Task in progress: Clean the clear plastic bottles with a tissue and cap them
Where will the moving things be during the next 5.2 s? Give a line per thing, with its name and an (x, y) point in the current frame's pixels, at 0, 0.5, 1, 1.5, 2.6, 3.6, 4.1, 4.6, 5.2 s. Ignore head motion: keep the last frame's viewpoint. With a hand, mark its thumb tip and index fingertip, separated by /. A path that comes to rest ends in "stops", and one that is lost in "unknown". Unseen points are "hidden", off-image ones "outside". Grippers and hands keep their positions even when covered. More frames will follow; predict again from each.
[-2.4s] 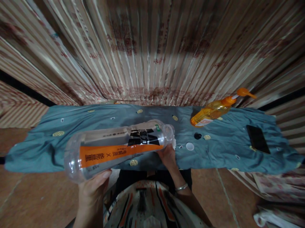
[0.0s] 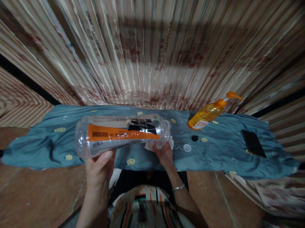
left hand: (114, 147)/(104, 134) (113, 146)/(101, 128) (116, 144)/(100, 125) (116, 144)/(97, 123) (115, 143)/(94, 121) (115, 144)/(106, 133) (114, 144)/(106, 139) (115, 142)/(101, 124) (114, 143)/(106, 141)

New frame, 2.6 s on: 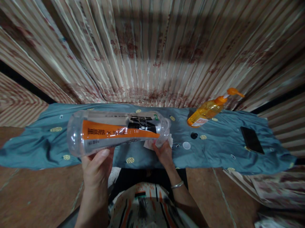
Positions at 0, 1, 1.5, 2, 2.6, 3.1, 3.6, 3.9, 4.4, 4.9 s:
left hand: (112, 144)/(89, 121) (111, 145)/(102, 133) (110, 144)/(102, 139) (111, 143)/(96, 124) (111, 144)/(103, 141) (109, 143)/(106, 142) (111, 142)/(105, 140) (111, 142)/(104, 138) (111, 144)/(102, 135) (111, 144)/(100, 131)

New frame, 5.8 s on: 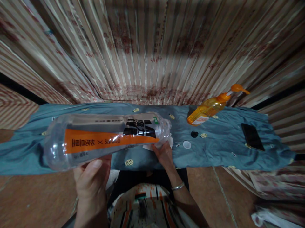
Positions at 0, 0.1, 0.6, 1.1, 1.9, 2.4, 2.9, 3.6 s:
left hand: (104, 153)/(83, 126) (104, 153)/(84, 126) (104, 152)/(83, 126) (106, 151)/(83, 125) (106, 151)/(80, 122) (103, 152)/(73, 121) (110, 153)/(87, 130) (108, 151)/(99, 137)

